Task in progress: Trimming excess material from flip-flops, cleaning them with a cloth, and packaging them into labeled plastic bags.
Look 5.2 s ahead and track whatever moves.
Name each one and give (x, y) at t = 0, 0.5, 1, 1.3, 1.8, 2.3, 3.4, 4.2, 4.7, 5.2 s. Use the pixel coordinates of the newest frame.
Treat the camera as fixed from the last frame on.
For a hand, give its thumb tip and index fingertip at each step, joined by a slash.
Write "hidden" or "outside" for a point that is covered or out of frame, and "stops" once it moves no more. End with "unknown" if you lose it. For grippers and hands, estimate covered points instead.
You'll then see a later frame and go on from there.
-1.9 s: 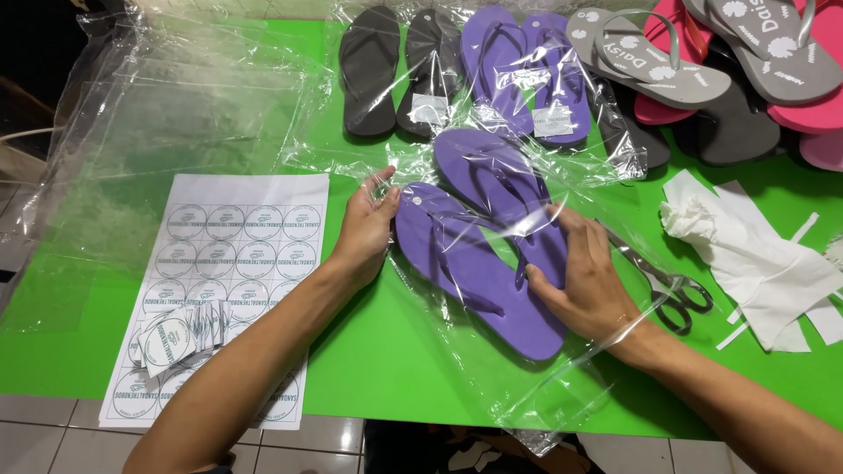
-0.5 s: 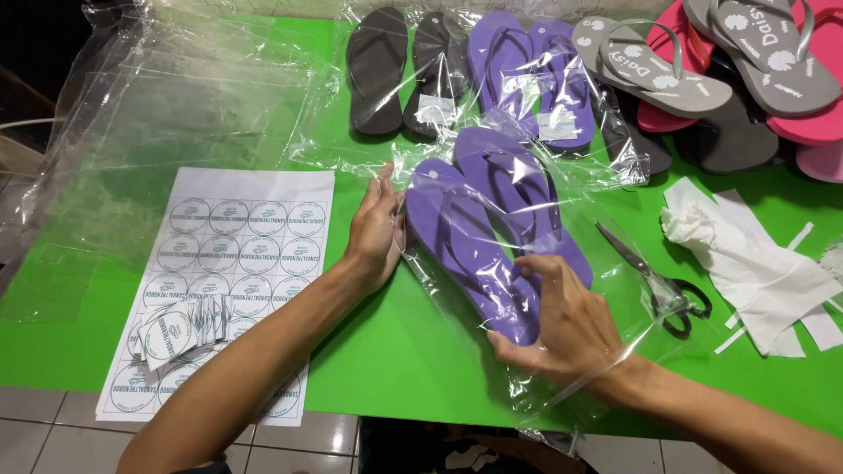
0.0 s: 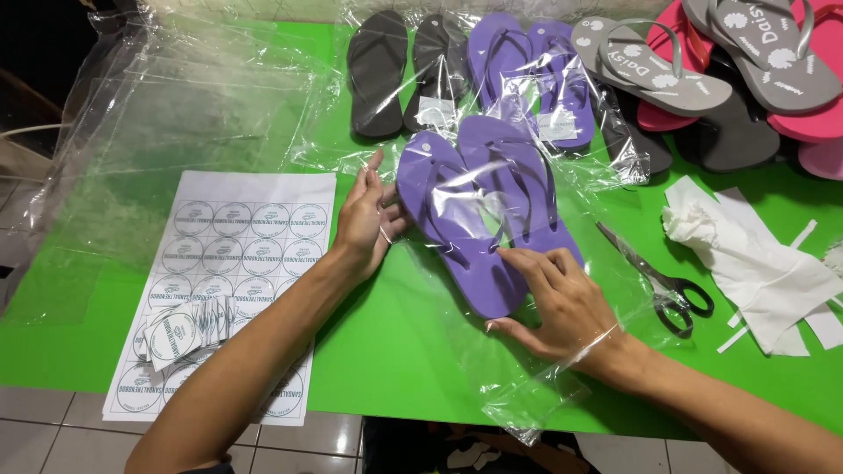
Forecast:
purple flip-flop: (522, 200) (521, 198) (530, 208) (533, 218) stops
small square paper label: hidden hidden hidden hidden hidden hidden (178, 319) (195, 337) (197, 363) (462, 330)
left hand: (367, 172)/(377, 154) (379, 172)/(379, 160) (405, 191)/(399, 166) (398, 194)/(387, 163) (397, 187)/(364, 146) (448, 331)/(436, 234) (195, 353)/(199, 316) (202, 363)/(197, 343) (223, 429)/(228, 355) (479, 353)/(474, 359)
right hand: (495, 319)/(505, 252) (502, 313)/(507, 249) (555, 344)/(539, 290) (569, 434)/(560, 400) (622, 419)/(613, 366) (638, 274)/(637, 231) (604, 264)/(604, 227) (607, 269)/(598, 243) (626, 250)/(617, 229) (645, 270)/(663, 242)

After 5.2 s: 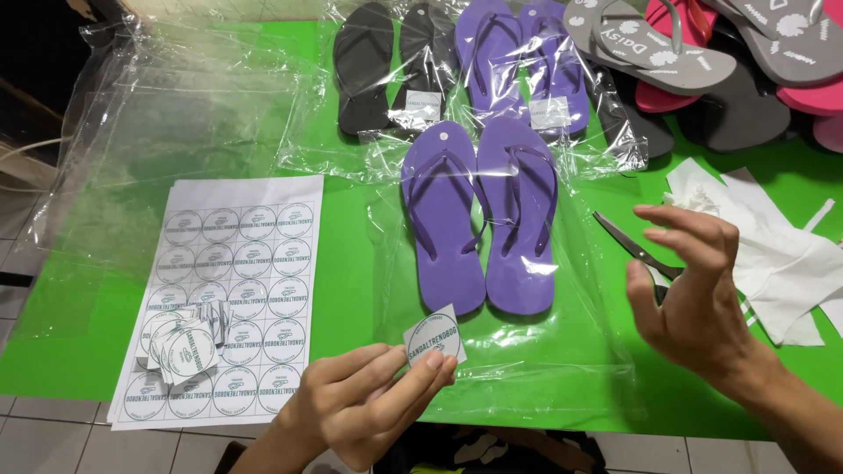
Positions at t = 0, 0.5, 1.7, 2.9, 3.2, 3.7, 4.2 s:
small square paper label: (433, 340) (486, 366) (503, 388) (522, 283) (516, 291) stops
left hand: (456, 360)/(448, 368) (504, 399)/(494, 377) (468, 336)/(471, 333) (482, 337)/(488, 325) (483, 373)/(484, 350) (409, 390)/(410, 333) (378, 426)/(388, 391)
right hand: (636, 265)/(652, 236) (518, 387)/(499, 366) (538, 386)/(513, 369) (555, 331)/(524, 285) (558, 398)/(527, 366) (638, 345)/(592, 327) (613, 391)/(595, 365)

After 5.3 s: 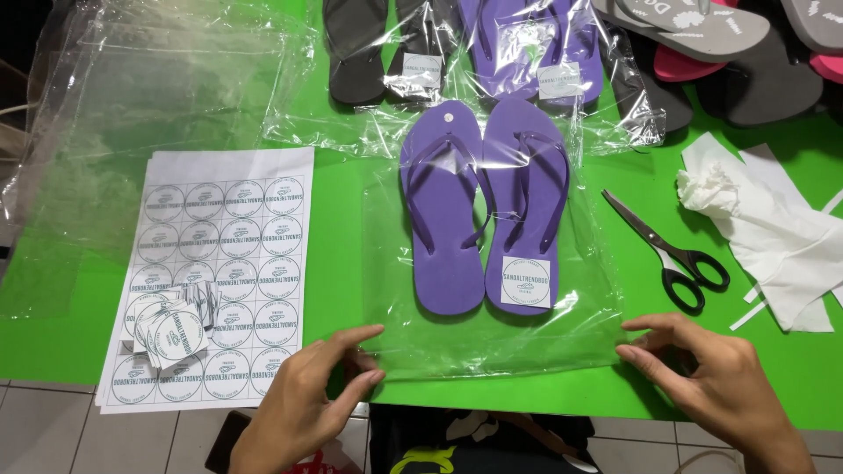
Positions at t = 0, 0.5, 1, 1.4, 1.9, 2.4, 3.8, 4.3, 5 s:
purple flip-flop with white size sticker: (443, 207) (443, 207) (443, 207) (443, 207) (443, 207) (443, 207) outside (349, 6) (352, 13)
purple flip-flop: (524, 204) (524, 204) (524, 204) (524, 204) (524, 204) (524, 204) outside (423, 6) (424, 10)
clear plastic bag: (487, 245) (488, 244) (489, 244) (491, 245) (490, 240) (492, 251) (380, 34) stops
small square paper label: (526, 282) (526, 282) (526, 282) (526, 282) (526, 282) (526, 282) (406, 47) (410, 60) (410, 67)
left hand: (380, 378)/(382, 330) (378, 356)/(366, 299) (383, 359)/(380, 336) (376, 361)/(357, 335) (438, 380)/(434, 347) (387, 337)/(377, 279) outside (312, 22)/outside outside
right hand: (627, 364)/(627, 330) (624, 341)/(626, 332) (620, 336)/(623, 328) (641, 331)/(652, 308) (547, 369)/(535, 336) (621, 288)/(616, 240) outside (473, 15)/outside outside

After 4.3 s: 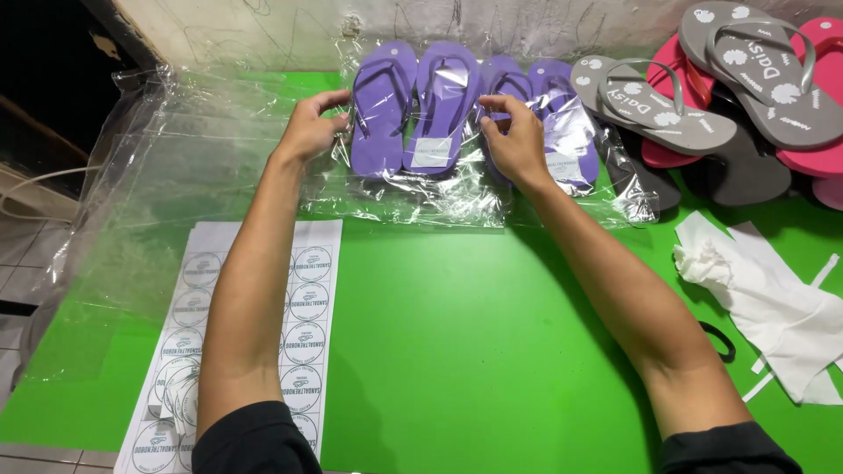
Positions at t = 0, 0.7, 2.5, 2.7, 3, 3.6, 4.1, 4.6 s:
grey Daisy flip-flop: (760, 72) (760, 72) (711, 54) (688, 88) (569, 278) (471, 285) (480, 303) (473, 297)
grey Daisy flip-flop: (651, 105) (651, 105) hidden (741, 177) (553, 177) (582, 342) stops
left hand: (347, 120)/(351, 93) (439, 103)/(421, 67) (510, 358)/(519, 334) (506, 345)/(516, 304) (471, 304)/(480, 256) (447, 267)/(439, 251) (460, 288)/(453, 265) (455, 283)/(448, 258)
right hand: (484, 117)/(482, 101) (512, 91)/(509, 63) (763, 8)/(767, 26) (725, 37)/(733, 81) (595, 240)/(605, 234) (538, 343)/(529, 305) (641, 293)/(614, 255) (665, 279)/(630, 268)

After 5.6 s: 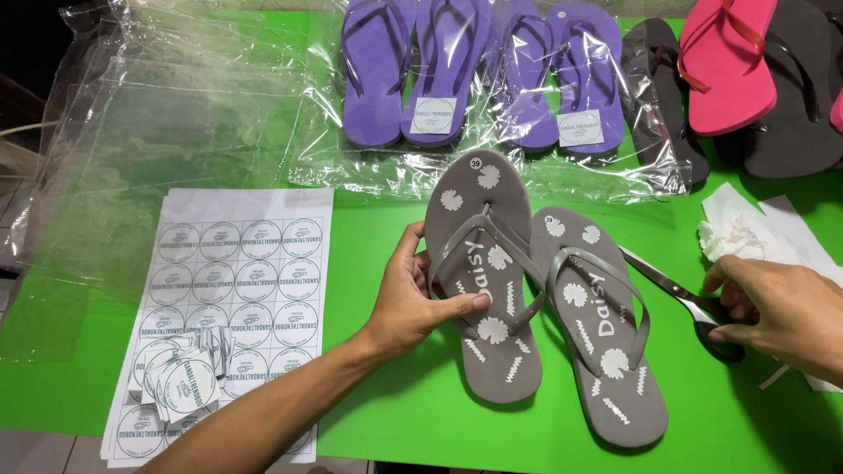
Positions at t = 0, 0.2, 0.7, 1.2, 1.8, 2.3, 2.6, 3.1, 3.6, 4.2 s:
grey Daisy flip-flop: (482, 276) (482, 270) (484, 272) (479, 279) (477, 279) (480, 283) (482, 301) (481, 320) stops
black-handled scissors: (692, 302) (688, 300) (693, 286) (694, 279) (684, 288) (712, 312) stops
crumpled white cloth: (731, 240) (731, 240) (731, 240) (731, 240) (731, 240) (728, 236) (722, 228) (506, 192) (567, 254) (516, 202)
left hand: (484, 302)/(453, 229) (482, 297)/(453, 227) (461, 265)/(456, 233) (453, 255)/(456, 237) (455, 257)/(454, 238) (474, 278)/(457, 235) (479, 290)/(468, 242) (484, 303)/(476, 250) (481, 293)/(472, 248) (460, 305)/(470, 230)
right hand: (715, 344)/(712, 297) (719, 349)/(709, 294) (726, 325)/(708, 280) (728, 312)/(712, 277) (708, 324)/(697, 284) (761, 243)/(743, 220) (746, 231)/(738, 192) (526, 219)/(509, 203) (574, 270)/(552, 262) (528, 223)/(514, 203)

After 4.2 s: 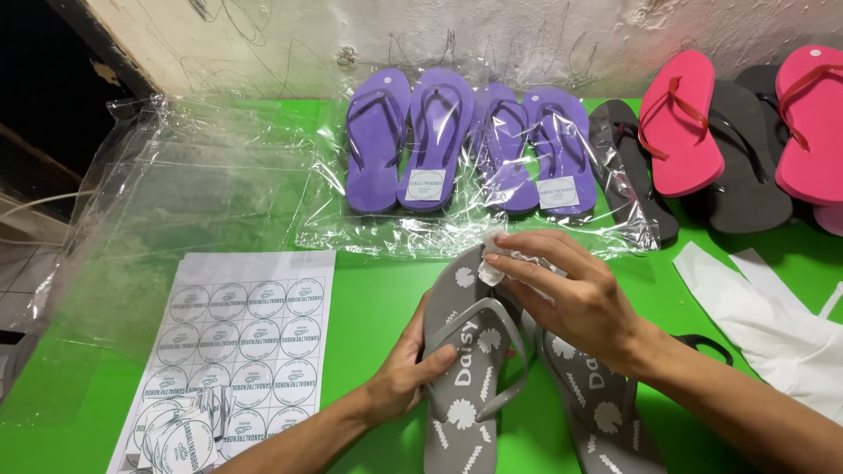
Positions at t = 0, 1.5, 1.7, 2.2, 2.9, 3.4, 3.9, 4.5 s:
grey Daisy flip-flop: (466, 362) (445, 373) (442, 369) (441, 365) (435, 352) (440, 351) (437, 344) (427, 329)
crumpled white cloth: (493, 258) (420, 279) (420, 300) (423, 284) (485, 290) (420, 336) (419, 381) (408, 357)
left hand: (444, 353)/(457, 284) (399, 295)/(483, 317) (393, 290)/(480, 318) (391, 290)/(471, 308) (379, 283)/(468, 291) (383, 285)/(458, 288) (384, 284)/(457, 293) (372, 280)/(451, 292)
right hand: (504, 277)/(489, 259) (430, 287)/(433, 285) (411, 317)/(411, 318) (418, 303)/(410, 294) (486, 311)/(472, 298) (454, 336)/(431, 326) (447, 370)/(432, 361) (432, 367)/(418, 367)

